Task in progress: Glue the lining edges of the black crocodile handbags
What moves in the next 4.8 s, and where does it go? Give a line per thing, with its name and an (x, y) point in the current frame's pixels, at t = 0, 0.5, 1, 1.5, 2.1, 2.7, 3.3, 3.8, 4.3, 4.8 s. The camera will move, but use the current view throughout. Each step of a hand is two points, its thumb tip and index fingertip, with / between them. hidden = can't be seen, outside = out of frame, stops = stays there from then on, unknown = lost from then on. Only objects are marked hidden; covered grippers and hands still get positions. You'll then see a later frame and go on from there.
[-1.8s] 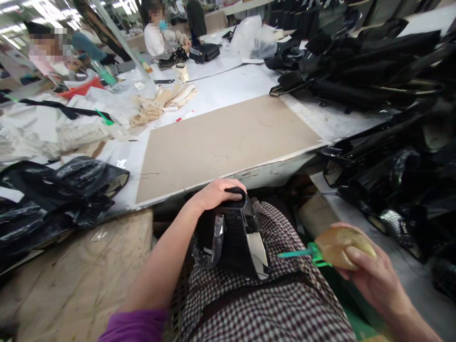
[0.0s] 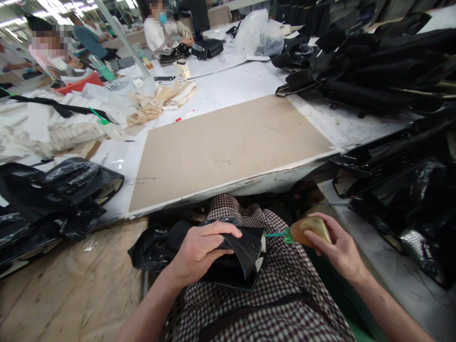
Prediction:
black crocodile handbag: (203, 253) (202, 255) (202, 257) (203, 258) (203, 264) (203, 268) (204, 271) stops
amber glue bottle with green nozzle: (309, 231) (310, 237) (311, 238) (314, 246) (319, 246) (319, 257) (319, 267) (325, 294) (323, 291) (324, 289)
left hand: (233, 249)/(237, 251) (232, 254)/(235, 258) (232, 254)/(235, 258) (233, 256)/(235, 260) (233, 268)/(236, 271) (230, 280)/(235, 281) (231, 284)/(238, 287) (232, 286)/(237, 289) (233, 284)/(237, 287) (235, 282)/(237, 285)
right hand: (306, 230)/(309, 218) (309, 237)/(313, 224) (311, 239)/(315, 225) (312, 245)/(315, 231) (319, 244)/(320, 232) unknown

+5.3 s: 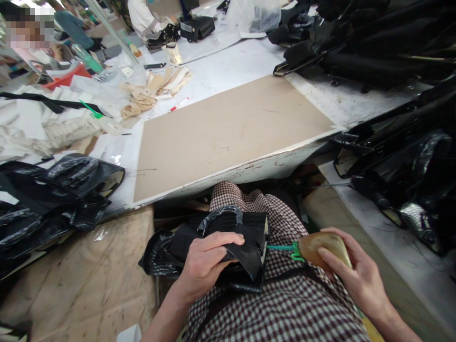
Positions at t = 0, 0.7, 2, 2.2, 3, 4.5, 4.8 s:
black crocodile handbag: (208, 249) (208, 249) (208, 250) (208, 250) (205, 248) (235, 262) (273, 234)
amber glue bottle with green nozzle: (322, 250) (320, 247) (322, 249) (320, 247) (378, 262) (333, 216) (307, 174)
left hand: (237, 256)/(241, 257) (235, 255)/(239, 259) (238, 257)/(242, 263) (240, 256)/(244, 261) (231, 226)/(221, 234) (235, 241)/(258, 235) unknown
right hand: (321, 247)/(324, 234) (320, 243)/(323, 231) (321, 245)/(320, 234) (319, 241)/(319, 231) (391, 257)/(352, 245) (365, 194)/(307, 219) (336, 160)/(291, 190)

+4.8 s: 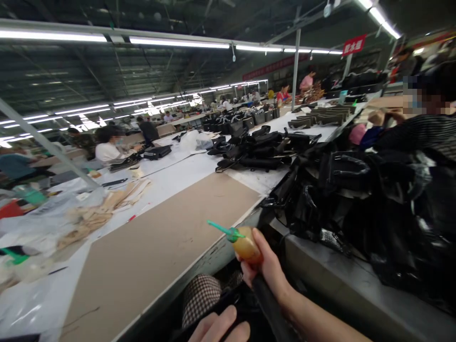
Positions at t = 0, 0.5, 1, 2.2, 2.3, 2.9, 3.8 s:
black crocodile handbag: (239, 314) outside outside outside outside outside outside
amber glue bottle with green nozzle: (245, 244) (259, 241) (300, 284) (292, 308) (296, 313) (303, 323) (288, 290)
right hand: (254, 229)/(241, 262) (264, 232)/(254, 238) (296, 278)/(293, 264) (291, 310)/(284, 286) (292, 313)/(285, 288) (302, 326)/(293, 299) (287, 296)/(286, 272)

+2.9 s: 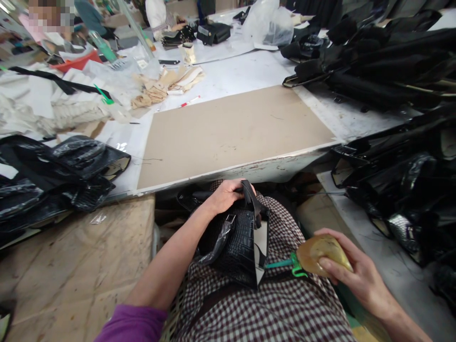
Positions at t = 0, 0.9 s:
amber glue bottle with green nozzle: (321, 256) (320, 231)
right hand: (320, 258)/(318, 237) (318, 233)/(325, 217)

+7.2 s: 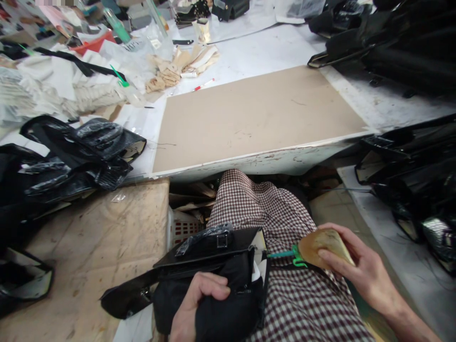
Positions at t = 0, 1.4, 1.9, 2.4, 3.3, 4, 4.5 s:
amber glue bottle with green nozzle: (322, 248) (322, 250) (325, 254) (321, 245) (322, 246) (323, 267) (324, 254)
right hand: (320, 247)/(321, 231) (321, 246)/(319, 232) (321, 251)/(320, 235) (318, 242)/(317, 230) (320, 247)/(325, 231) (322, 258)/(312, 240) (322, 248)/(317, 235)

